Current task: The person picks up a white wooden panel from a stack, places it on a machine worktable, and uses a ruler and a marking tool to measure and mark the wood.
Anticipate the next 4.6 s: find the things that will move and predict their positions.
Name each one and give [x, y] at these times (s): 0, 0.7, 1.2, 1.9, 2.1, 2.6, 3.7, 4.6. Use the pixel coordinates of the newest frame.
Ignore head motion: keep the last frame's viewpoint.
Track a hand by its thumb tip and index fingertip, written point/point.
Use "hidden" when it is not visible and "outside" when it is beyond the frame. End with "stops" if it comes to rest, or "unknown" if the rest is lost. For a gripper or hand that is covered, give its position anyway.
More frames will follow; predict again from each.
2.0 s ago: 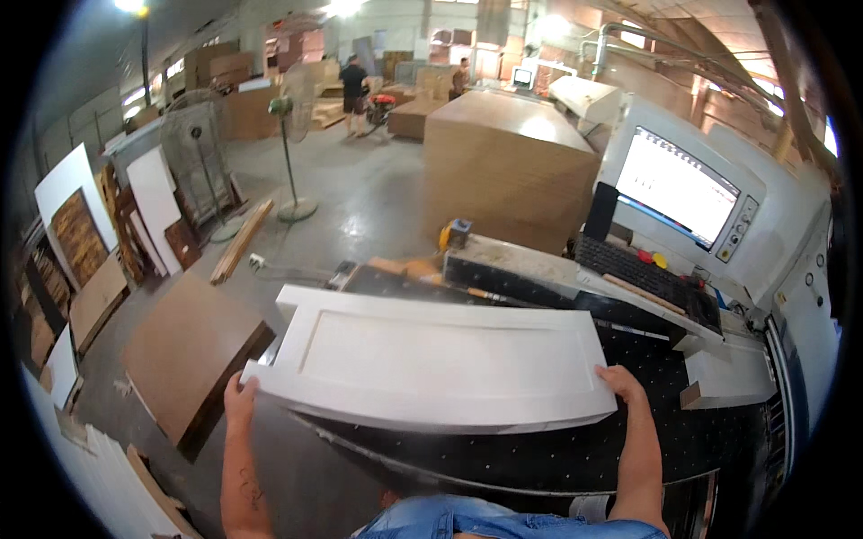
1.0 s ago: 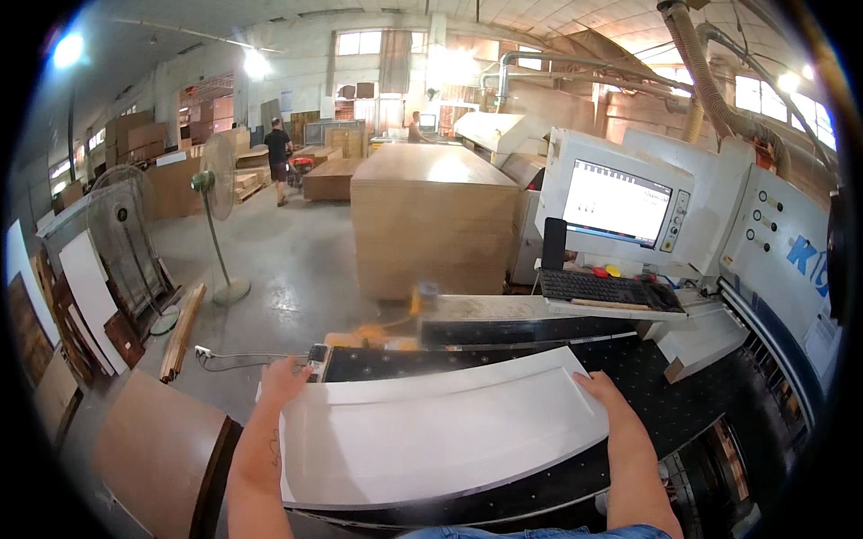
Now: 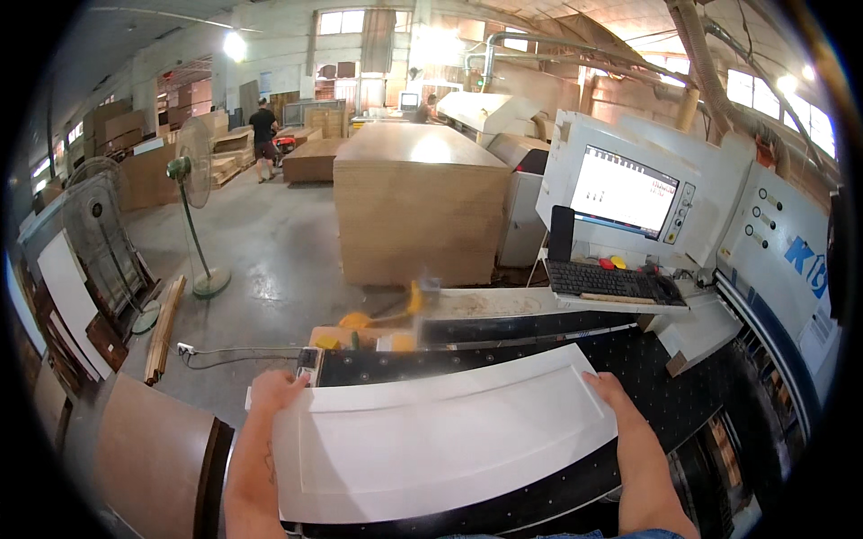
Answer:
white wooden door panel stack with notched end: [445, 435] [441, 437] [443, 437] [440, 437] [439, 437] [439, 437] [434, 441] [412, 436]
left hand: [305, 379]/[290, 388] [304, 378]/[291, 387] [304, 381]/[290, 387] [301, 376]/[285, 383] [302, 382]/[287, 389] [302, 380]/[289, 388] [298, 422]/[281, 426] [264, 436]/[251, 454]
right hand: [582, 376]/[586, 385] [583, 374]/[586, 382] [582, 373]/[585, 383] [584, 371]/[585, 380] [580, 373]/[581, 383] [582, 373]/[585, 382] [579, 376]/[584, 384] [567, 358]/[568, 367]

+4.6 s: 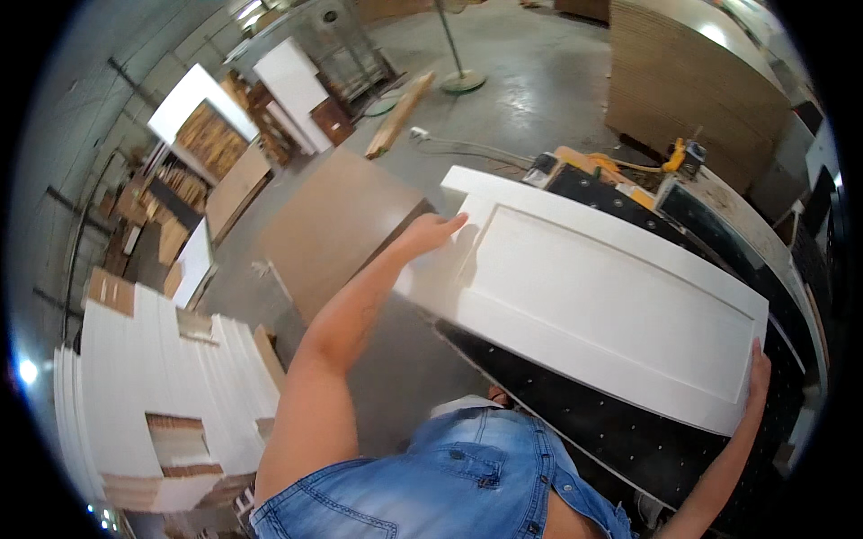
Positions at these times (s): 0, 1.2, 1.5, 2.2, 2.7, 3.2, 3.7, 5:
white wooden door panel stack with notched end: [600, 294] [521, 274] stops
left hand: [464, 217]/[442, 231] [389, 198]/[381, 219] stops
right hand: [757, 339]/[749, 349] [696, 325]/[696, 345] stops

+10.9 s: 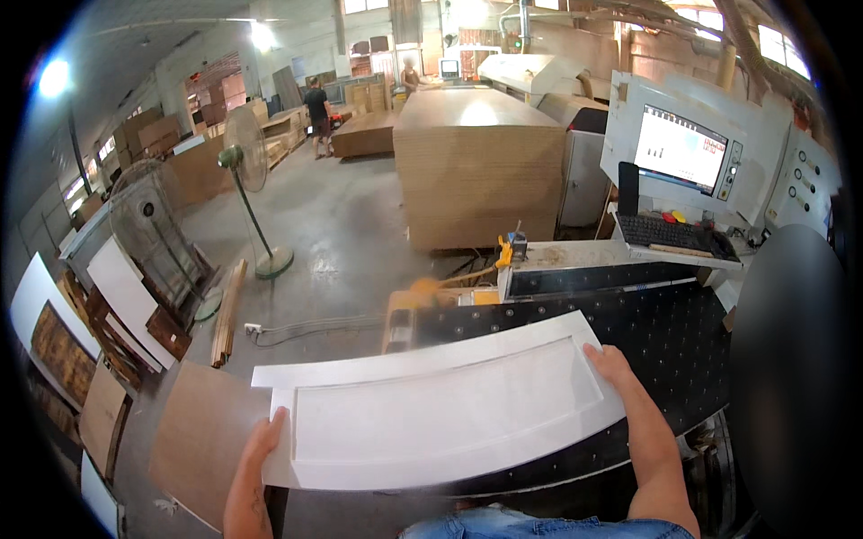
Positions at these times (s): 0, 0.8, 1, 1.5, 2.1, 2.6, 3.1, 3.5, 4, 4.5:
white wooden door panel stack with notched end: [445, 406] [399, 416] [361, 422] [316, 415] [280, 403] [235, 402] [242, 427] [245, 426] [247, 424] [257, 426]
left hand: [281, 408]/[275, 425] [280, 401]/[285, 419] [252, 401]/[258, 419] [230, 389]/[239, 403] [214, 382]/[222, 395] [173, 399]/[181, 407] unknown
right hand: [586, 347]/[597, 353] [580, 338]/[580, 353] [554, 349]/[555, 362] [486, 366]/[493, 377] [411, 362]/[423, 374] [317, 354]/[329, 371] [299, 377]/[317, 393] [306, 375]/[327, 389] [312, 380]/[335, 394] [325, 385]/[349, 397]

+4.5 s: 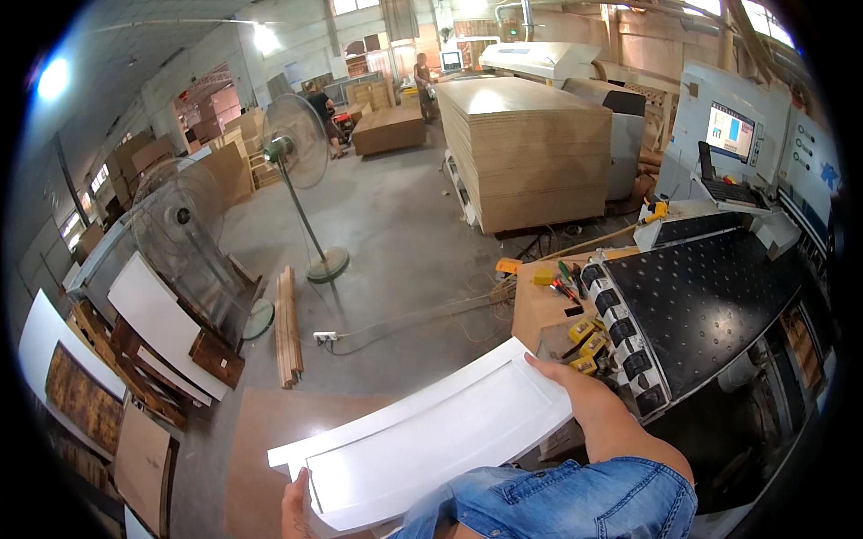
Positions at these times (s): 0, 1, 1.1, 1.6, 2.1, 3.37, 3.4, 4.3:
white wooden door panel stack with notched end: [429, 438] [454, 486] [456, 494] [497, 467] [651, 382] [687, 332] [688, 331] [691, 322]
right hand: [521, 361]/[531, 369] [529, 390]/[544, 393] [531, 394]/[545, 396] [604, 354]/[601, 369] [747, 318]/[731, 334] [771, 332]/[755, 347] [770, 329]/[755, 344] [775, 357]/[768, 356]

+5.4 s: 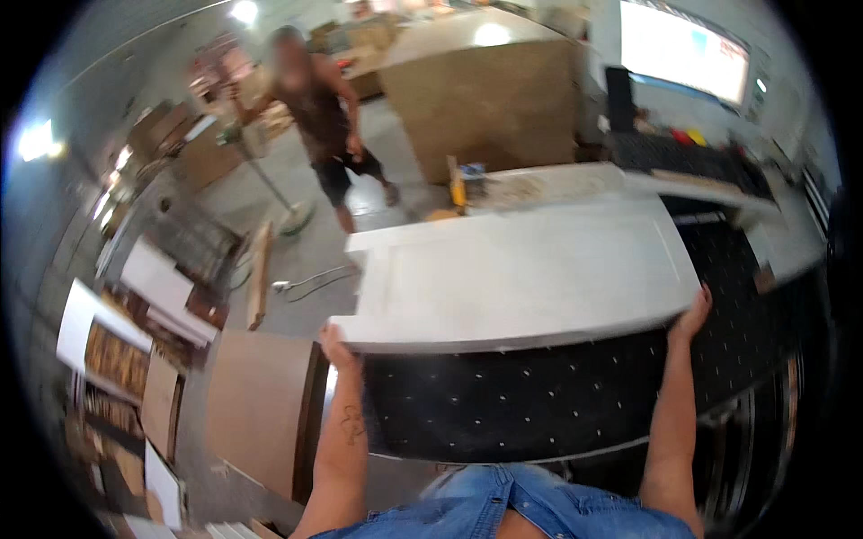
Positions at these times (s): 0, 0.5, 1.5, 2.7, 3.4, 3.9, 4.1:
white wooden door panel stack with notched end: [523, 274] [516, 277] [496, 273] [494, 294] stops
left hand: [329, 327]/[333, 319] [342, 324]/[342, 319] [339, 334]/[332, 335] [416, 395]/[384, 375] stops
right hand: [701, 288]/[703, 280] [705, 289]/[703, 282] [701, 281]/[699, 275] [662, 354]/[686, 340] stops

